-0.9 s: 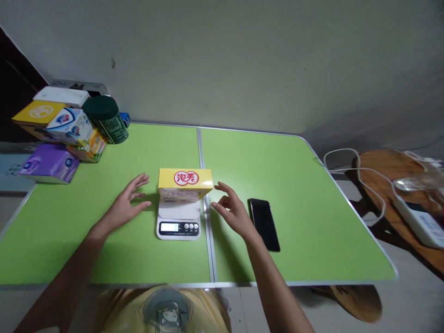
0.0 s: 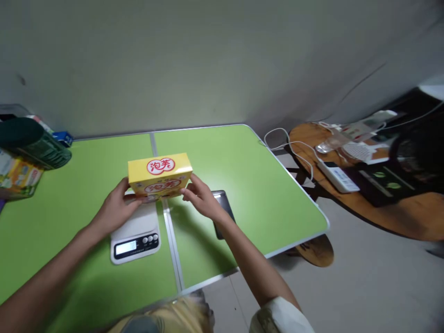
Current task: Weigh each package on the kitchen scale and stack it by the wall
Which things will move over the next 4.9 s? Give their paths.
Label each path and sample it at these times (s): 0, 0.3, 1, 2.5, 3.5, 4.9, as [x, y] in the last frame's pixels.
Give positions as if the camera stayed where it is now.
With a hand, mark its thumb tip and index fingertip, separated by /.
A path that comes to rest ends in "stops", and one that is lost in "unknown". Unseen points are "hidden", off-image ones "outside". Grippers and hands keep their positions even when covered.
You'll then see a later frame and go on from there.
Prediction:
yellow snack box with red logo: [160, 176] [240, 148] [239, 108] [237, 116] stops
blue and white soap box: outside outside outside outside outside [133, 208]
left hand: [147, 196]/[143, 179] [223, 162]/[220, 148] [227, 122]/[226, 116] [190, 172]/[190, 159] [4, 181]/outside [121, 221]/[123, 200]
right hand: [180, 189]/[177, 175] [241, 163]/[239, 152] [239, 117]/[240, 114] [194, 160]/[189, 158] [36, 194]/[43, 196] [153, 215]/[142, 196]

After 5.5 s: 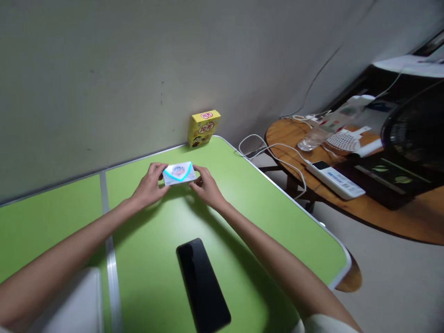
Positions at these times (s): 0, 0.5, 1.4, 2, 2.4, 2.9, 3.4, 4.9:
blue and white soap box: [179, 173] [182, 144] [183, 146] stops
yellow and white soap box: outside outside outside outside outside outside outside [67, 311]
left hand: [168, 185]/[170, 167] [176, 153]/[175, 142] [177, 154]/[177, 143] [179, 154]/[179, 144] [175, 155]/[173, 142] [146, 226]/[151, 213] outside outside/[18, 313]
right hand: [188, 183]/[187, 167] [189, 152]/[189, 144] [193, 139]/[219, 120] [196, 141]/[222, 124] [195, 146]/[220, 133] [127, 176]/[129, 173] outside outside/[60, 295]

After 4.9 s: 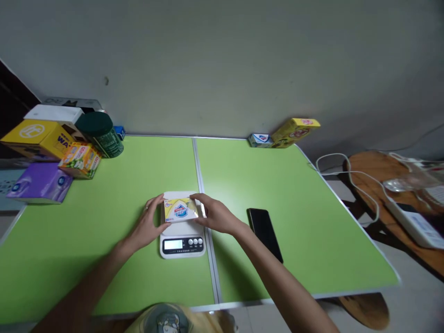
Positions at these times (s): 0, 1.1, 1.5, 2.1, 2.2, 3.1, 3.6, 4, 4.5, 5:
yellow and white soap box: [180, 209] [254, 169] [281, 132] [272, 130] [272, 131] [273, 131] [274, 131] [268, 134] stops
left hand: [165, 221]/[162, 195] [241, 177]/[235, 159] [273, 141]/[269, 132] [263, 139]/[259, 132] [263, 139]/[259, 132] [263, 138]/[259, 131] [262, 139]/[259, 132] [250, 162]/[252, 156] [132, 191]/[133, 176] [91, 176]/[76, 165]
right hand: [197, 220]/[188, 197] [267, 178]/[266, 159] [279, 143]/[288, 134] [269, 144]/[277, 134] [268, 145]/[277, 134] [271, 146]/[284, 136] [273, 147]/[275, 142] [265, 156]/[265, 157] [170, 201]/[155, 192] [101, 194]/[93, 188]

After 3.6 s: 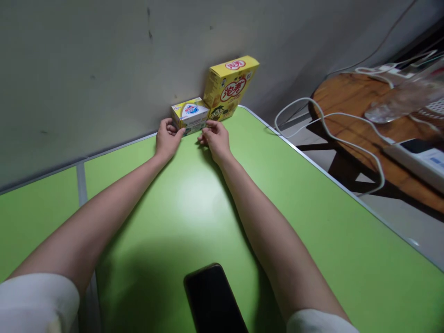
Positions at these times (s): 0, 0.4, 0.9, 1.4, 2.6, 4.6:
yellow and white soap box: [190, 112] [187, 122] stops
orange printed box: outside outside outside outside outside [183, 85]
left hand: [182, 130]/[175, 121] [136, 206]/[143, 186] outside outside outside unknown
right hand: [202, 134]/[202, 125] [174, 171]/[171, 175] outside outside outside [197, 101]/[207, 83]

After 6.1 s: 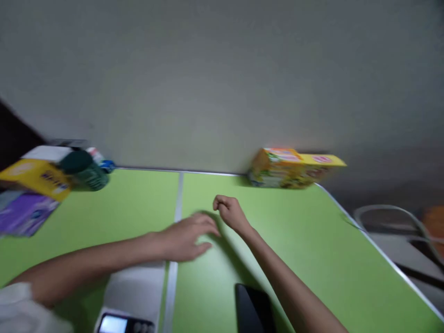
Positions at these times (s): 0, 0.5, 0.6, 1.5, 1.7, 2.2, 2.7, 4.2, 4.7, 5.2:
dark green jar: [85, 171] [85, 171] [85, 171] [91, 178] [93, 185] [92, 247] [108, 269] [352, 201] [337, 187] [334, 187]
left hand: [213, 246]/[225, 239] [157, 310]/[169, 308] [137, 296]/[150, 286] [86, 195]/[81, 177] [88, 197]/[85, 177] [67, 277]/[93, 221] [78, 282]/[96, 237] [263, 198]/[248, 174] [262, 195]/[255, 175] [264, 196]/[255, 174]
right hand: [222, 207]/[218, 208] [145, 190]/[146, 191] [137, 185]/[134, 186] [82, 187]/[102, 167] [79, 198]/[104, 173] [77, 278]/[114, 217] [109, 314]/[143, 241] [326, 202]/[364, 201] [310, 192]/[350, 186] [306, 196]/[343, 191]

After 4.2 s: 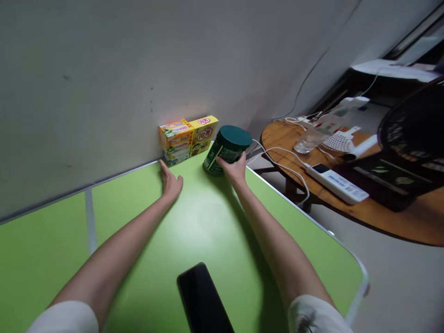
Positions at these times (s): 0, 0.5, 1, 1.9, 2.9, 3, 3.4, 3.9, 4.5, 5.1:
dark green jar: [226, 151] [218, 143] [217, 143] [213, 148] stops
purple tissue pack: hidden hidden hidden hidden outside outside outside outside outside [202, 225]
left hand: [179, 177]/[160, 161] [180, 173]/[168, 158] [181, 174]/[167, 157] outside unknown
right hand: [215, 158]/[232, 147] [206, 155]/[224, 139] [206, 158]/[223, 144] outside outside outside outside outside outside [221, 235]/[215, 218]

